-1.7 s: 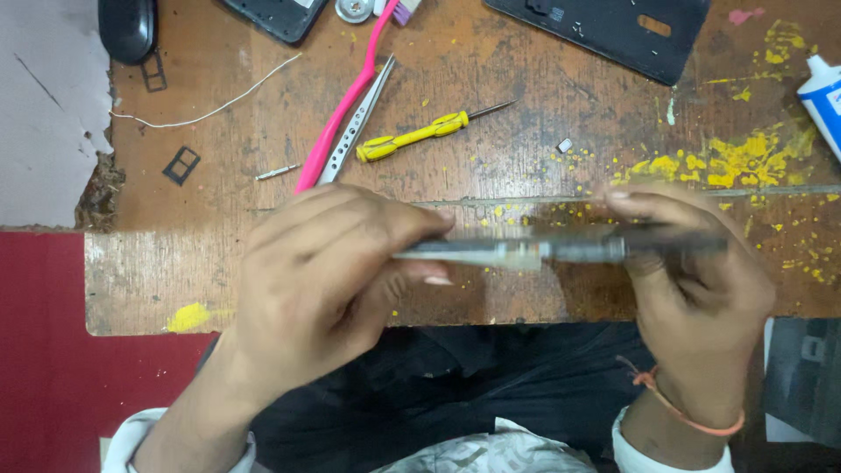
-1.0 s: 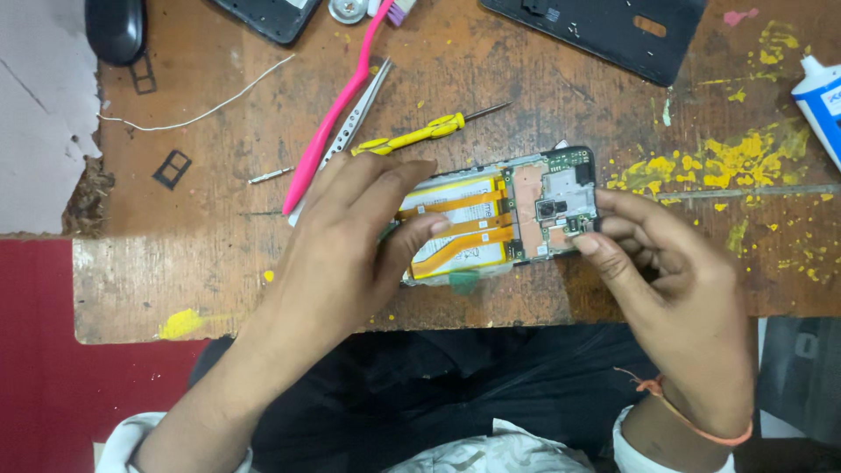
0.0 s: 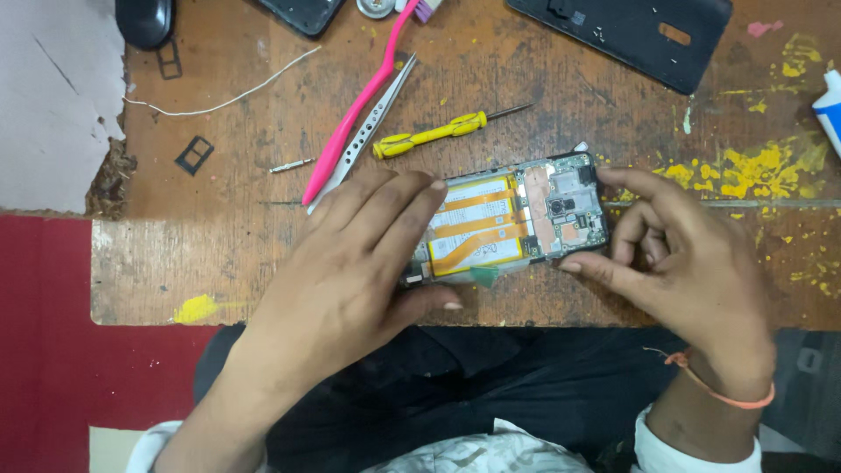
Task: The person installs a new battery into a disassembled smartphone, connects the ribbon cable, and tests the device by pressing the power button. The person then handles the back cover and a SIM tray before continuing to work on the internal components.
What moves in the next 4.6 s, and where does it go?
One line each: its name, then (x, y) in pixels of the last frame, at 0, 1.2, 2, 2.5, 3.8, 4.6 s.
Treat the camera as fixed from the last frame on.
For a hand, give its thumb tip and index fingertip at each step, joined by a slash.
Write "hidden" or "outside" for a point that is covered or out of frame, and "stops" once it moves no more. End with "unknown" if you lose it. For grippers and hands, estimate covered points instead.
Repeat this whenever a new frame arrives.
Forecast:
opened smartphone with exposed battery: (491, 219) (519, 230) stops
small front camera module: (581, 147) (581, 147) (605, 185) (588, 208) (595, 206) (599, 204)
left hand: (454, 305)/(435, 187) (440, 302)/(445, 210) (436, 301)/(447, 209) (439, 298)/(444, 204) (439, 293)/(446, 203) (441, 290)/(448, 201)
right hand: (574, 266)/(605, 178) (647, 197)/(659, 162) (618, 187)/(648, 179) (595, 223)/(615, 203) (606, 232)/(620, 203) (606, 234)/(611, 211)

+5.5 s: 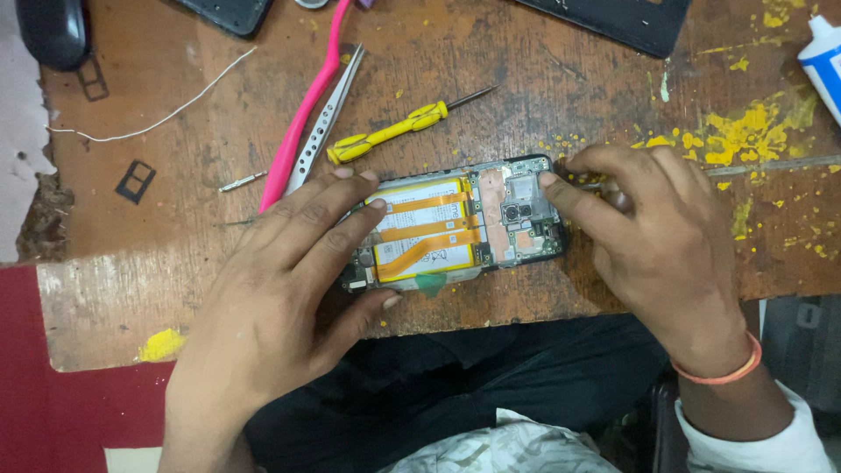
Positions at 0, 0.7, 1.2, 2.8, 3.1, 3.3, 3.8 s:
small black square cover piece: hidden hidden hidden hidden hidden (469, 94) (267, 221)
left hand: (390, 298)/(377, 202) (397, 305)/(384, 211) (407, 298)/(388, 211) outside unknown
right hand: (597, 200)/(552, 184) (594, 200)/(550, 184) (599, 199)/(574, 182) (574, 196)/(585, 165) (574, 198)/(583, 169) (570, 202)/(578, 174) (552, 194)/(570, 175)

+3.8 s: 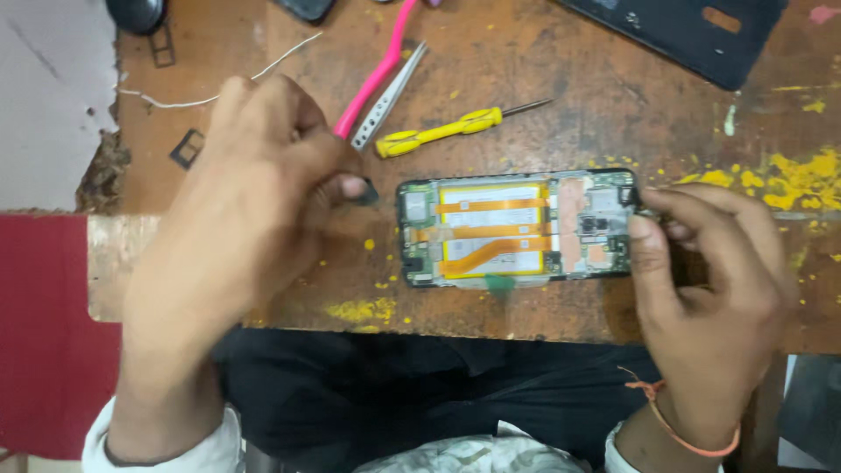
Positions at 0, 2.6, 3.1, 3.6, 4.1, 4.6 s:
black phone midframe with silver panel: (305, 7) hidden outside (518, 184) (521, 187) (524, 186)
right hand: (635, 214)/(656, 198) (653, 196)/(676, 175) (685, 225)/(725, 173) (687, 234)/(707, 191) (683, 226)/(706, 195) (683, 225)/(707, 197)

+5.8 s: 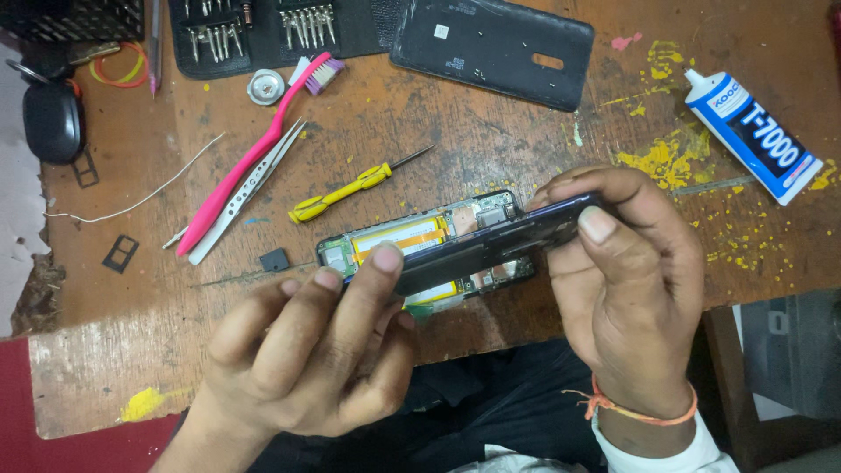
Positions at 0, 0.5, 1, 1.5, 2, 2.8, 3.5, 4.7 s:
black phone midframe with silver panel: (463, 255) (465, 256) (460, 254) (459, 252) (455, 258) (454, 260) (427, 276) (353, 191)
left hand: (396, 294)/(389, 325) (396, 302)/(386, 328) (384, 289)/(385, 313) (386, 288)/(386, 315) (386, 284)/(387, 313) (399, 300)/(372, 302) (272, 357)/(309, 239) (312, 386)/(319, 208)
right hand: (596, 218)/(567, 207) (586, 222)/(566, 217) (599, 228)/(565, 213) (608, 221)/(568, 207) (595, 229)/(563, 193) (608, 238)/(565, 191) (582, 242)/(581, 161) (686, 185)/(699, 146)

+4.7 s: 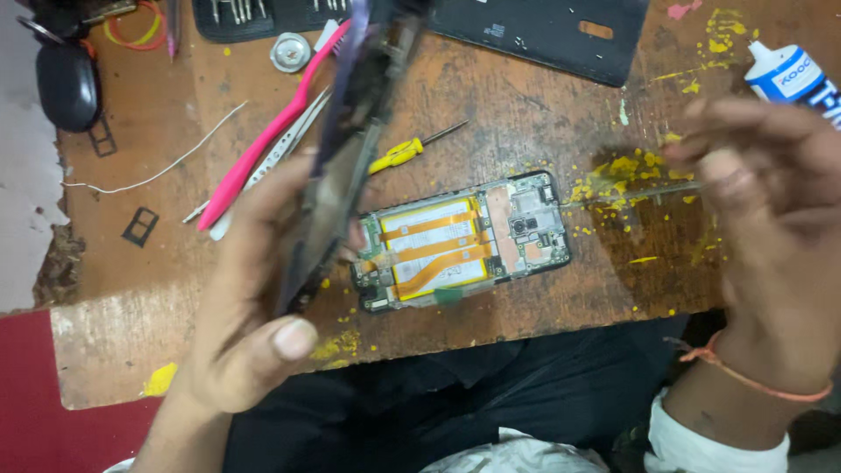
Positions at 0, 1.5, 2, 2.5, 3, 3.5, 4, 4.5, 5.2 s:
opened smartphone with exposed battery: (459, 242) (459, 242) (459, 242) (459, 242) (459, 242) (459, 242) (455, 213) (471, 215) (471, 215)
black phone midframe with silver panel: (350, 138) (162, 75) (174, 56) (174, 56) (174, 56) (174, 56) (174, 56) (174, 56) hidden
thin white antenna cable: (166, 169) (166, 169) (166, 169) (212, 94) (198, 108) (281, 158) (345, 210) (284, 188) (345, 201)
left hand: (318, 340)/(327, 173) (186, 129)/(139, 67) (159, 164)/(157, 141) (169, 136)/(156, 136) (176, 137)/(139, 129) (270, 192)/(251, 168) (348, 226)/(332, 206) (288, 193)/(270, 191) (323, 210)/(298, 206)
right hand: (711, 145)/(726, 102) (597, 205)/(610, 189) (590, 200)/(604, 179) (586, 196)/(600, 174) (580, 197)/(596, 175) (544, 248)/(576, 194) (542, 255)/(567, 180) (548, 224)/(593, 170) outside

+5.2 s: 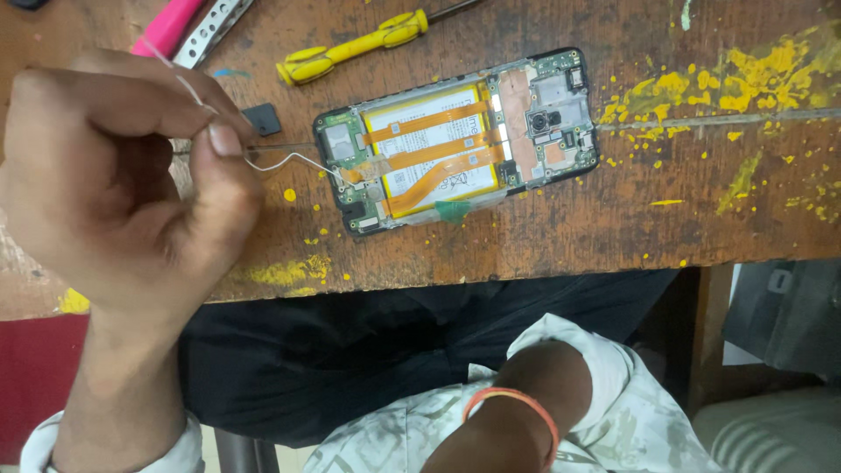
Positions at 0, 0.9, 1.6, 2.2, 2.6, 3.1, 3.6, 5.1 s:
opened smartphone with exposed battery: (455, 142) (455, 142) (455, 142) (455, 142) (455, 142) (455, 142) (438, 157) (430, 147)
thin white antenna cable: (226, 131) (279, 134) (405, 303) (491, 294) (477, 276) (470, 221) stops
left hand: (217, 131)/(168, 126) (277, 164)/(243, 145) (367, 335)/(367, 293) (389, 243)/(371, 180) (380, 233)/(374, 199) (377, 265)/(393, 244) (283, 213)/(315, 168) (331, 217)/(330, 163)
right hand: outside outside (467, 371)/(494, 287) (545, 293)/(565, 274) (538, 260)/(559, 243) (532, 215)/(563, 205) (528, 208)/(551, 190) (524, 207)/(550, 190)

